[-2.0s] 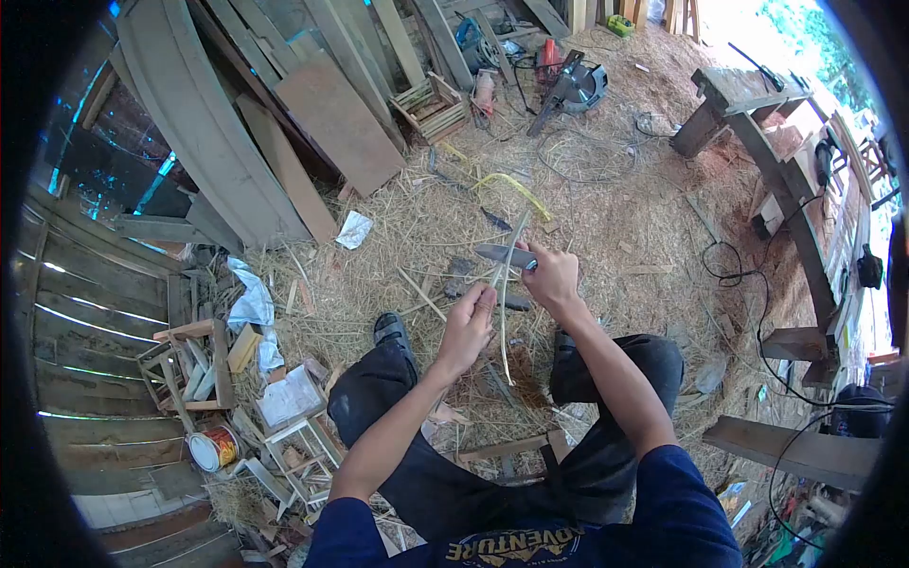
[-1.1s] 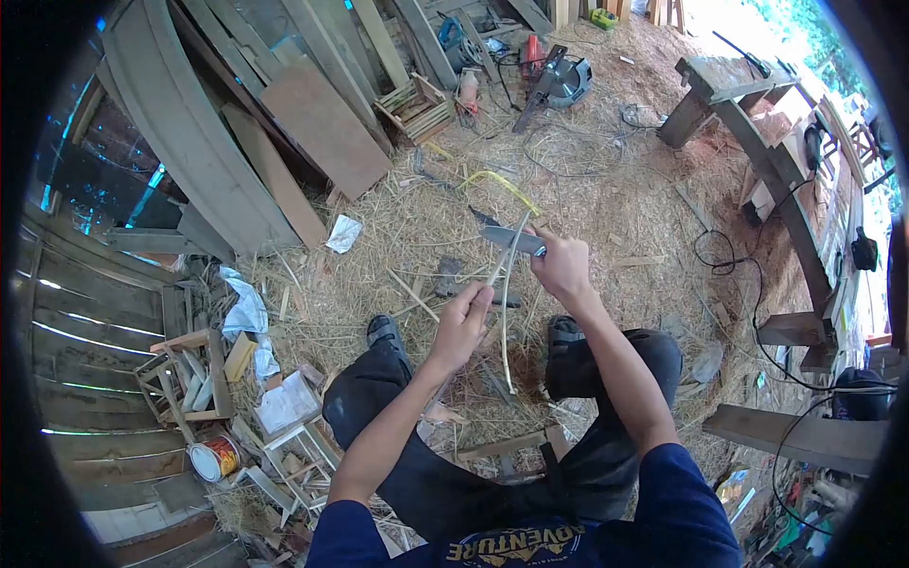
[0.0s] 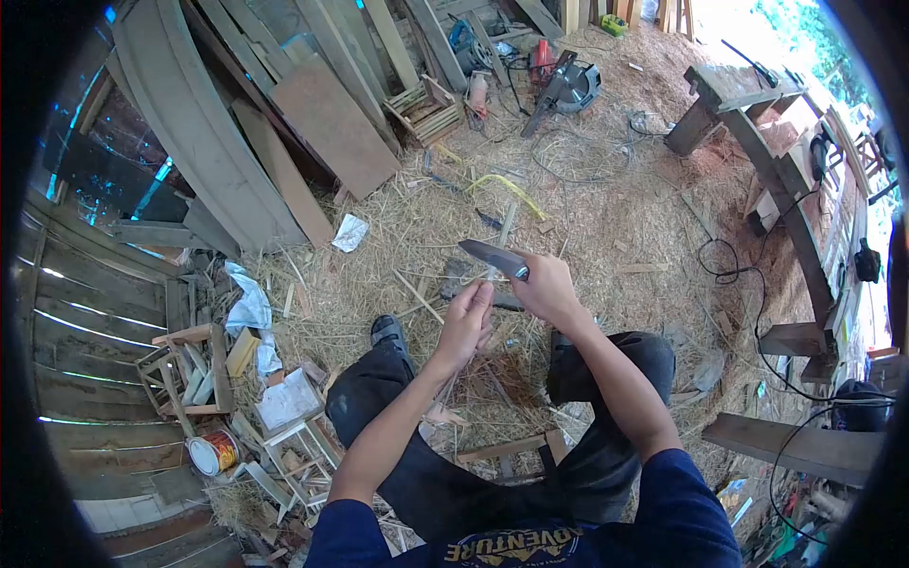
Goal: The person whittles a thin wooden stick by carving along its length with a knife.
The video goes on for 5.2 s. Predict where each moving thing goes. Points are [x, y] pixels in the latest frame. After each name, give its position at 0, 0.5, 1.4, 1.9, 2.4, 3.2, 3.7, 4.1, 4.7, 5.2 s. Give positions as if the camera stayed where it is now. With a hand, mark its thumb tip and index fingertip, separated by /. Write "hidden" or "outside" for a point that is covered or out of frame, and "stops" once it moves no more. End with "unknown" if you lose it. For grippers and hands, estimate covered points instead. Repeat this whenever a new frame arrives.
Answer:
knife with dark handle: [506, 263] [523, 248] [557, 218] [473, 280] [495, 277] [496, 260] [496, 264] [495, 278] [536, 247] [523, 250]
thin wooden stick: [481, 298] [485, 297] [513, 270] [480, 256] [502, 256] [463, 273] [463, 275] [483, 286] [460, 303] [474, 290]
left hand: [486, 283]/[491, 303] [494, 287]/[502, 303] [495, 296]/[508, 298] [471, 282]/[479, 287] [484, 302]/[493, 311] [460, 285]/[471, 273] [459, 292]/[464, 270] [477, 307]/[484, 288] [457, 314]/[469, 300] [474, 298]/[483, 276]
right hand: [511, 274]/[508, 255] [506, 263]/[513, 272] [527, 236]/[537, 251] [481, 295]/[501, 286] [502, 292]/[529, 280] [502, 272]/[532, 269] [498, 278]/[526, 274] [498, 290]/[530, 280] [538, 260]/[562, 260] [523, 265]/[546, 272]

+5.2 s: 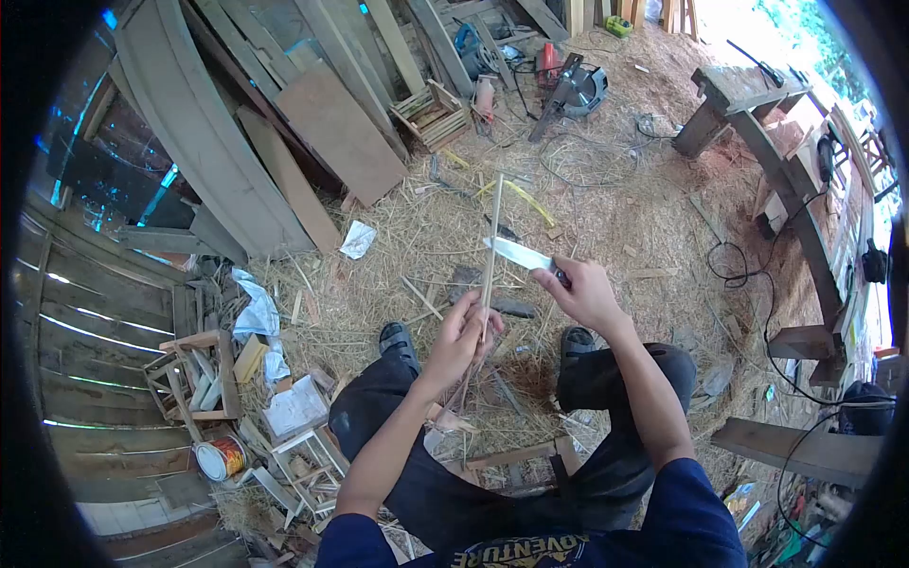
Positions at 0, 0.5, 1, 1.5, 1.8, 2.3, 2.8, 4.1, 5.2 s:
knife with dark handle: [534, 260] [519, 270] [510, 279] [523, 287] [619, 211] [513, 260] [495, 263] [726, 283] [683, 308]
thin wooden stick: [484, 301] [474, 304] [490, 321] [487, 328] [468, 336] [477, 297] [498, 301] [695, 313] [692, 290]
left hand: [485, 309]/[493, 287] [474, 292]/[481, 273] [500, 309]/[512, 297] [499, 324]/[515, 317] [472, 330]/[488, 327] [480, 292]/[495, 279] [504, 301]/[510, 290] [678, 328]/[681, 318] [680, 309]/[681, 314]
right hand: [534, 276]/[557, 282] [521, 284]/[548, 286] [517, 296]/[543, 285] [529, 298]/[558, 283] [621, 242]/[638, 248] [516, 278]/[541, 276] [503, 288]/[520, 274] [725, 304]/[724, 296] [693, 323]/[704, 311]

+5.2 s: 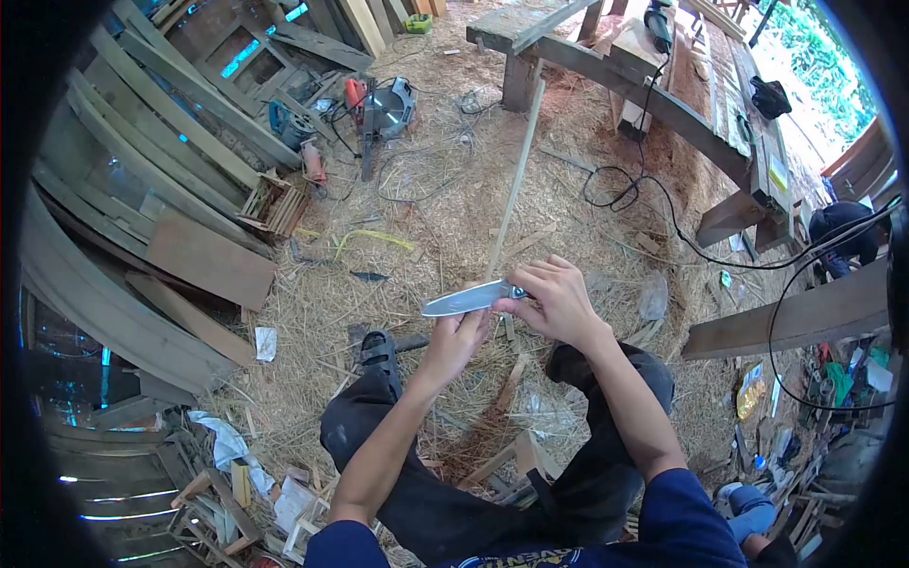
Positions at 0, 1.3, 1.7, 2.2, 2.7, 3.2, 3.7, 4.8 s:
knife with dark handle: [480, 297] [452, 303] [474, 313] [498, 295] [497, 285] [471, 287] [448, 304] [489, 276]
thin wooden stick: [491, 270] [469, 277] [492, 284] [476, 293] [444, 300] [432, 277] [459, 297] [441, 292]
left hand: [484, 297]/[492, 300] [460, 308]/[465, 289] [479, 321]/[484, 296] [466, 328]/[478, 308] [436, 332]/[451, 317] [434, 301]/[445, 289] [449, 330]/[463, 324] [442, 311]/[453, 291]
right hand: [498, 308]/[514, 284] [465, 319]/[481, 299] [486, 329]/[504, 302] [505, 306]/[527, 287] [502, 301]/[528, 291] [479, 300]/[499, 289] [473, 319]/[478, 294] [502, 292]/[517, 281]

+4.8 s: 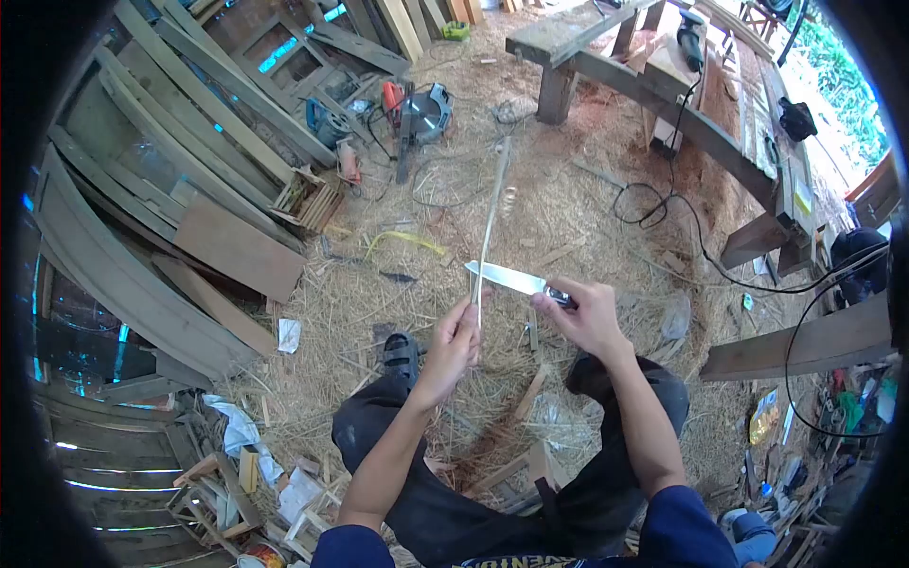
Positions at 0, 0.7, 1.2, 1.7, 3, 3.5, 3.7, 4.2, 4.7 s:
knife with dark handle: [523, 283] [481, 314] [507, 336] [516, 303] [507, 296] [519, 299] [544, 284] [516, 287] [521, 302]
thin wooden stick: [476, 295] [489, 326] [487, 357] [447, 322] [478, 316] [485, 344] [473, 358] [475, 329] [494, 343]
left hand: [475, 314]/[486, 295] [488, 332]/[500, 333] [493, 353]/[495, 362] [451, 313]/[467, 310] [484, 313]/[495, 313] [494, 344]/[501, 354] [479, 355]/[487, 365] [479, 310]/[491, 305] [508, 330]/[516, 342]
right hand: [535, 299]/[549, 290] [508, 325]/[518, 302] [526, 345]/[536, 325] [536, 319]/[549, 303] [525, 313]/[541, 297] [540, 315]/[557, 294] [557, 298]/[575, 282] [532, 306]/[547, 297] [541, 321]/[555, 299]

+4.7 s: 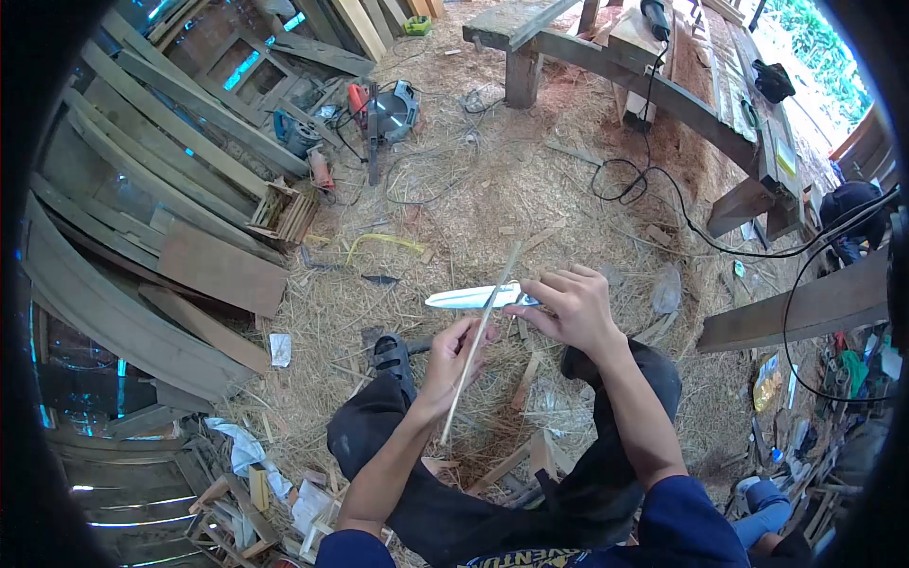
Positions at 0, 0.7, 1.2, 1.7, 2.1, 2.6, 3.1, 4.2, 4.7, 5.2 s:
knife with dark handle: [491, 297] [495, 299] [486, 294] [496, 311] [496, 301] [479, 305] [525, 302] [500, 300] [474, 304] [475, 288]
thin wooden stick: [469, 341] [455, 349] [463, 339] [467, 355] [442, 351] [460, 356] [449, 359] [457, 358] [456, 343] [470, 341]
left hand: [481, 326]/[493, 337] [463, 333]/[475, 343] [474, 317]/[488, 307] [486, 340]/[504, 336] [454, 333]/[473, 330] [476, 338]/[489, 327] [462, 344]/[477, 340] [473, 341]/[487, 335] [469, 319]/[482, 313] [475, 311]/[484, 303]
right hand: [514, 314]/[527, 290] [513, 315]/[525, 302] [504, 311]/[517, 291] [517, 324]/[530, 298] [514, 316]/[526, 303] [501, 321]/[517, 296] [533, 316]/[550, 295] [518, 316]/[535, 299] [490, 320]/[507, 306] [493, 303]/[509, 282]

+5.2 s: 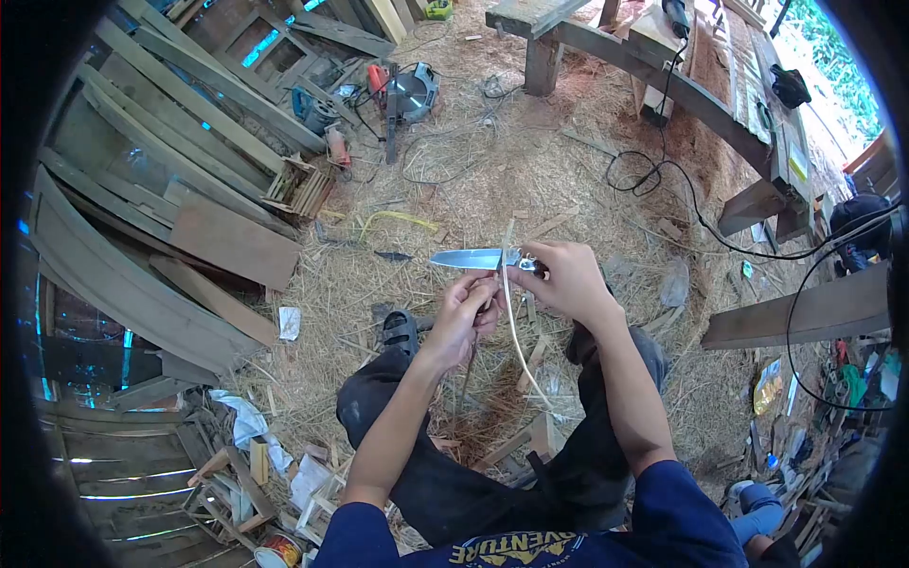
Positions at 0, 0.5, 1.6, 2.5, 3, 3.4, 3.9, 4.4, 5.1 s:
knife with dark handle: [491, 260] [490, 266] [514, 283] [520, 302] [522, 288] [503, 263] [547, 236] [572, 240] [617, 233]
thin wooden stick: [483, 312] [477, 317] [485, 332] [479, 345] [485, 333] [476, 304] [478, 311] [497, 309] [533, 310]
left hand: [490, 283]/[499, 276] [485, 279]/[501, 284] [488, 291]/[501, 311] [508, 311]/[516, 321] [497, 303]/[498, 332] [476, 276]/[484, 305] [475, 275]/[486, 301] [498, 280]/[507, 304] [542, 281]/[553, 298]
right hand: [508, 275]/[524, 256] [507, 283]/[522, 261] [525, 296]/[540, 282] [515, 332]/[536, 329] [515, 293]/[526, 298] [504, 265]/[507, 267] [532, 253]/[544, 275] [543, 264]/[541, 271] [597, 246]/[594, 255]

